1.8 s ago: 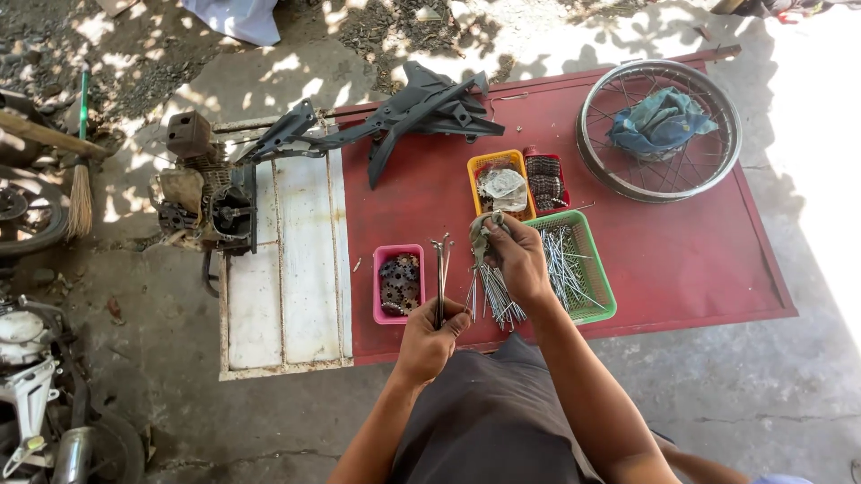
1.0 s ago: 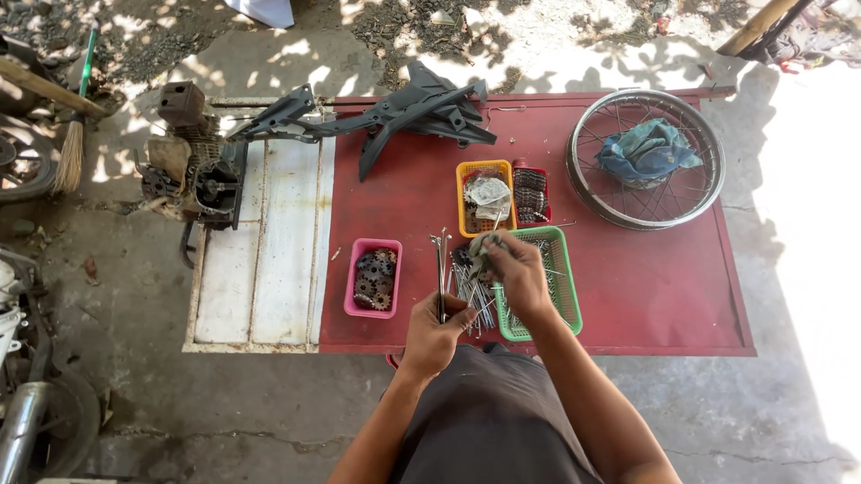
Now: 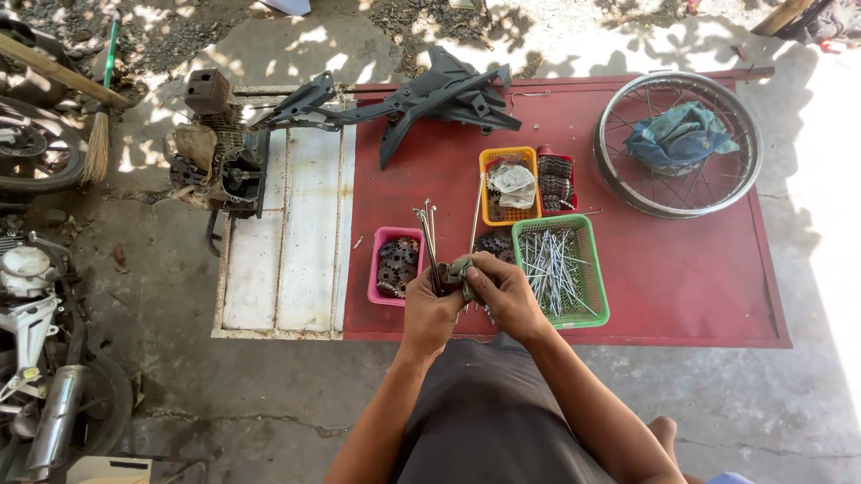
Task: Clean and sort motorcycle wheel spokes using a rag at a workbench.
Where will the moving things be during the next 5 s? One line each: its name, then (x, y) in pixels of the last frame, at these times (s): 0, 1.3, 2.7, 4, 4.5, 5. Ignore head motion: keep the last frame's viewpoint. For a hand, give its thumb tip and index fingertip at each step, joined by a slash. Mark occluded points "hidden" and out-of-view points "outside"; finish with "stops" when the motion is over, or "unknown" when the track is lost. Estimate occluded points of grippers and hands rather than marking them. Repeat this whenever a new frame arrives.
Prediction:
grey-green rag: (460, 274) (515, 227) (485, 254) (473, 251) (532, 298) (587, 277)
bunch of metal spokes: (430, 250) (478, 271) (446, 261) (447, 265) (508, 282) (515, 272)
single metal spoke: (474, 235) (519, 250) (493, 236) (484, 239) (536, 270) hidden
left hand: (476, 273)/(471, 275) (520, 302)/(511, 302) (494, 297)/(480, 294) (475, 298)/(475, 298) (528, 308)/(522, 311) (522, 280)/(539, 284)
right hand: (468, 270)/(451, 265) (526, 211)/(514, 218) (494, 240)/(483, 241) (485, 241)/(470, 243) (531, 289)/(529, 291) (585, 272)/(576, 272)

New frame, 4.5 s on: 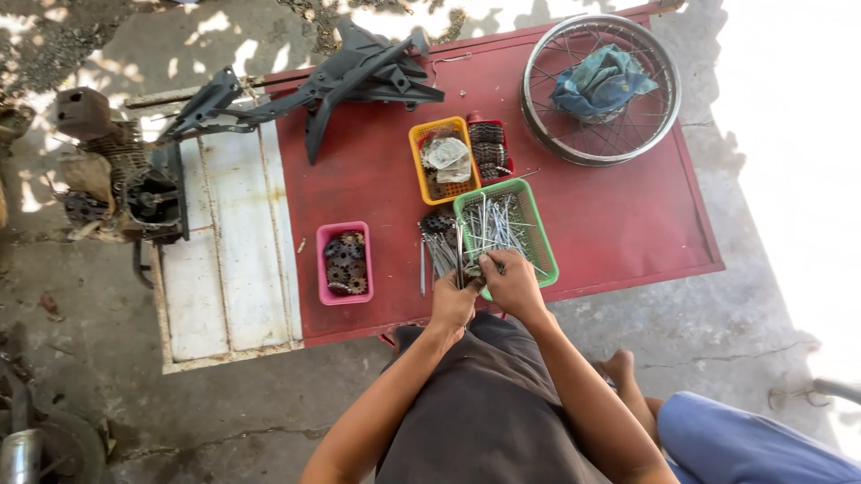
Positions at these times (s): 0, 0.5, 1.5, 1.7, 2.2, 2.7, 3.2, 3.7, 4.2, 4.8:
grey-green rag: (484, 268) (536, 233) (446, 200) (452, 191) (423, 238) (457, 217) (425, 241) (393, 250) (446, 203) (437, 223)
bunch of metal spokes: (459, 255) (465, 244) (386, 238) (378, 245) (389, 224) (419, 242) (398, 241) (359, 248) (414, 246) (405, 248)
single metal spoke: hidden hidden (419, 227) (415, 226) (425, 188) (447, 189) (430, 194) (411, 218) (450, 213) (438, 190)
left hand: (483, 278)/(478, 282) (473, 251)/(490, 251) (397, 255)/(413, 262) (391, 267)/(402, 271) (419, 245)/(424, 236) (449, 252)/(462, 257) (429, 263)/(434, 264) (396, 278)/(394, 281) (442, 270)/(448, 273) (451, 257)/(450, 264)
right hand: (481, 259)/(480, 261) (533, 229)/(526, 230) (427, 196)/(430, 196) (435, 185)/(439, 189) (449, 222)/(423, 203) (475, 198)/(465, 183) (424, 253)/(414, 245) (392, 249)/(384, 260) (464, 196)/(450, 199) (447, 211)/(446, 235)

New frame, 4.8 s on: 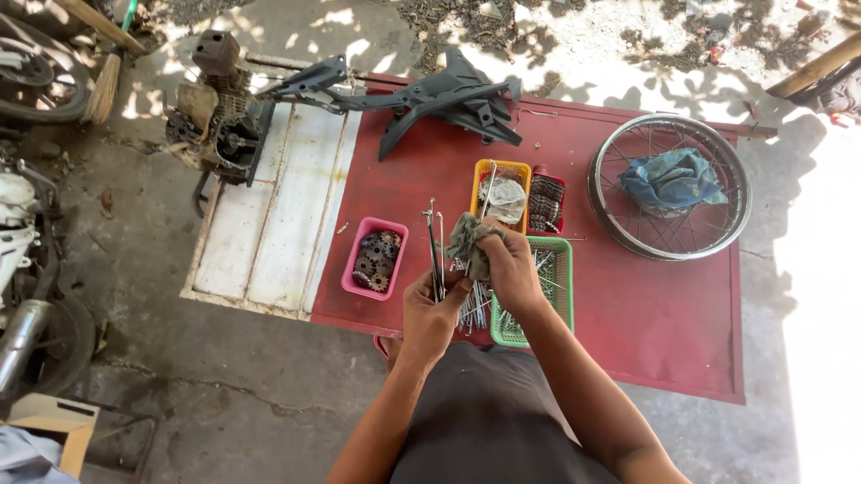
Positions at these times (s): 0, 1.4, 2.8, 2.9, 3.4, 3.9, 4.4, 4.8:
grey-green rag: (471, 243) (490, 254) (474, 210) (479, 212) (486, 268) (521, 218) (438, 242) (474, 237)
bunch of metal spokes: (435, 254) (441, 252) (406, 260) (410, 262) (453, 255) (468, 274) (416, 222) (439, 245)
single metal spoke: (483, 215) (506, 227) (455, 249) (459, 250) (514, 237) (509, 264) (466, 212) (488, 233)
left hand: (471, 279)/(468, 284) (484, 292)/(474, 289) (422, 300)/(424, 302) (423, 300)/(425, 300) (497, 290)/(491, 289) (491, 311)/(487, 309) (449, 259)/(444, 255) (463, 285)/(457, 281)
right hand: (483, 236)/(475, 257) (502, 246)/(498, 266) (487, 207)/(470, 219) (492, 208)/(477, 222) (485, 275)/(476, 288) (538, 216)/(527, 207) (440, 242)/(432, 251) (483, 234)/(468, 238)

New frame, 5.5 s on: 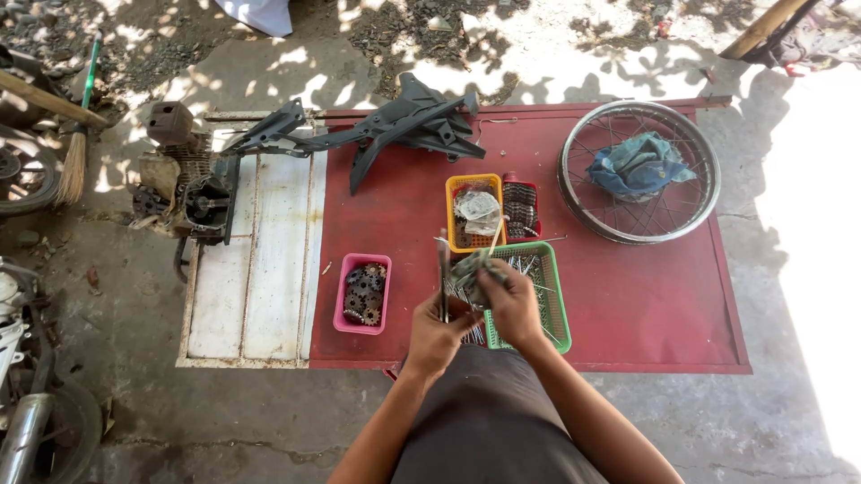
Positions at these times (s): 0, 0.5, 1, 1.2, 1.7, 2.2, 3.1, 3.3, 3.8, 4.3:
grey-green rag: (471, 277) (459, 250) (425, 302) (474, 301) (537, 287) (498, 283) (487, 288) (504, 281) (499, 298) (473, 307)
bunch of metal spokes: (444, 278) (423, 287) (393, 287) (440, 290) (472, 279) (468, 294) (410, 300) (424, 295) (469, 303) (433, 291)
single metal spoke: (490, 255) (459, 273) (443, 271) (488, 272) hidden hidden hidden hidden hidden hidden
single metal spoke: hidden hidden hidden hidden hidden hidden (454, 298) (474, 282) (508, 269) (500, 267)
left hand: (486, 317)/(476, 313) (446, 323)/(446, 321) (421, 318)/(419, 321) (446, 305)/(458, 324) (477, 293)/(498, 301) (469, 303)/(488, 327) (409, 314)/(428, 332) (433, 319)/(445, 329) (495, 323)/(503, 336) (471, 322)/(469, 324)
right hand: (481, 270)/(468, 273) (467, 247)/(453, 251) (418, 305)/(419, 302) (472, 304)/(471, 304) (535, 286)/(538, 286) (476, 281)/(473, 276) (482, 272)/(479, 270) (498, 262)/(495, 263) (509, 324)/(515, 315) (481, 323)/(472, 321)

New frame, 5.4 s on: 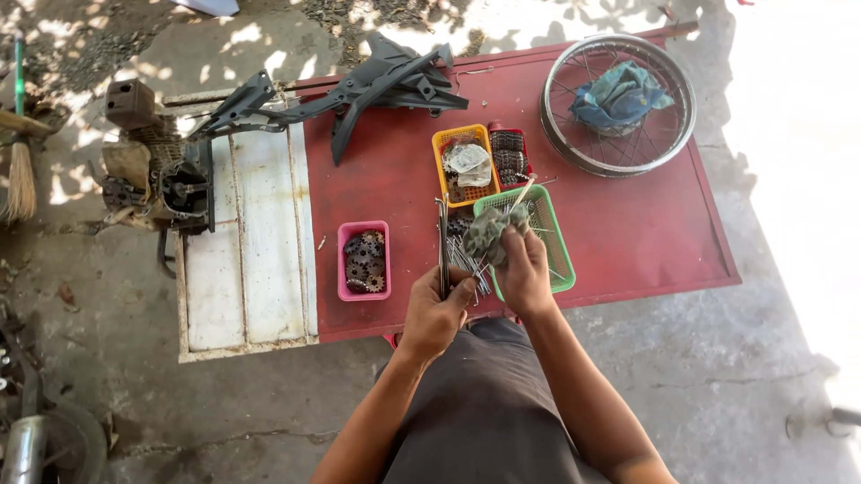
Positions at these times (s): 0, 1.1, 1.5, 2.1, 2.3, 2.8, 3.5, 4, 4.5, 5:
grey-green rag: (494, 231) (484, 216) (477, 220) (504, 233) (543, 187) (474, 238) (446, 242) (519, 183) (497, 243) (478, 202)
bunch of metal spokes: (443, 249) (441, 246) (430, 241) (485, 233) (504, 245) (441, 235) (415, 234) (461, 246) (466, 242) (436, 261)
single metal spoke: (506, 221) (490, 218) (483, 210) (520, 192) (541, 217) (483, 203) (458, 205) (510, 223) (504, 205) (472, 241)
left hand: (473, 281)/(476, 284) (486, 275)/(480, 277) (473, 278)/(461, 279) (513, 259)/(518, 269) (533, 271)/(532, 277) (497, 262)/(485, 265) (448, 265)/(450, 270) (504, 277)/(495, 275) (518, 268)/(508, 271) (458, 297)/(460, 294)
right hand: (506, 220)/(486, 230) (500, 219)/(496, 213) (484, 241)/(485, 222) (513, 242)/(513, 239) (549, 160)/(561, 180) (478, 231)/(474, 250) (448, 245)/(441, 262) (530, 168)/(524, 183) (505, 238)/(503, 257) (491, 195)/(489, 213)

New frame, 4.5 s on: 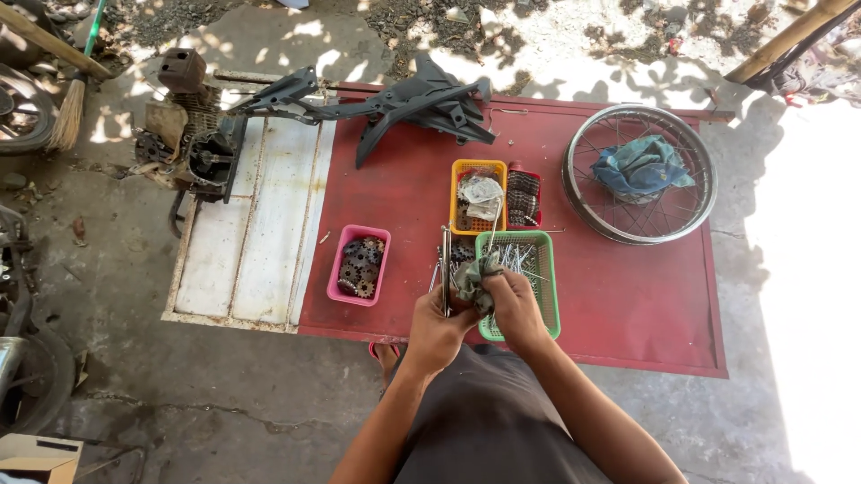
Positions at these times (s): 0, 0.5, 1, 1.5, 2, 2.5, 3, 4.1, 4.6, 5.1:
grey-green rag: (476, 280) (463, 236) (417, 279) (519, 249) (466, 288) (470, 230) (418, 282) (454, 270) (431, 250) (450, 257)
bunch of metal spokes: (445, 272) (415, 282) (396, 265) (467, 296) (440, 275) (414, 279) (392, 263) (417, 260) (398, 258) (413, 261)
single metal spoke: (491, 245) (451, 272) (438, 249) (503, 284) (483, 251) (451, 269) (441, 253) (479, 244) (443, 243) (462, 247)
left hand: (489, 309)/(478, 310) (427, 322)/(429, 319) (427, 302)/(417, 305) (482, 333)/(484, 335) (480, 315)/(472, 315) (430, 318)/(426, 317) (429, 303)/(420, 302) (464, 296)/(453, 299) (428, 305)/(417, 302) (451, 312)/(436, 305)
right hand: (485, 277)/(478, 294) (477, 232)/(471, 249) (412, 291)/(408, 296) (535, 256)/(522, 247) (467, 302)/(464, 310) (442, 255)/(463, 239) (417, 295)/(412, 306) (451, 297)/(447, 290) (436, 250)/(417, 243) (448, 269)/(437, 253)

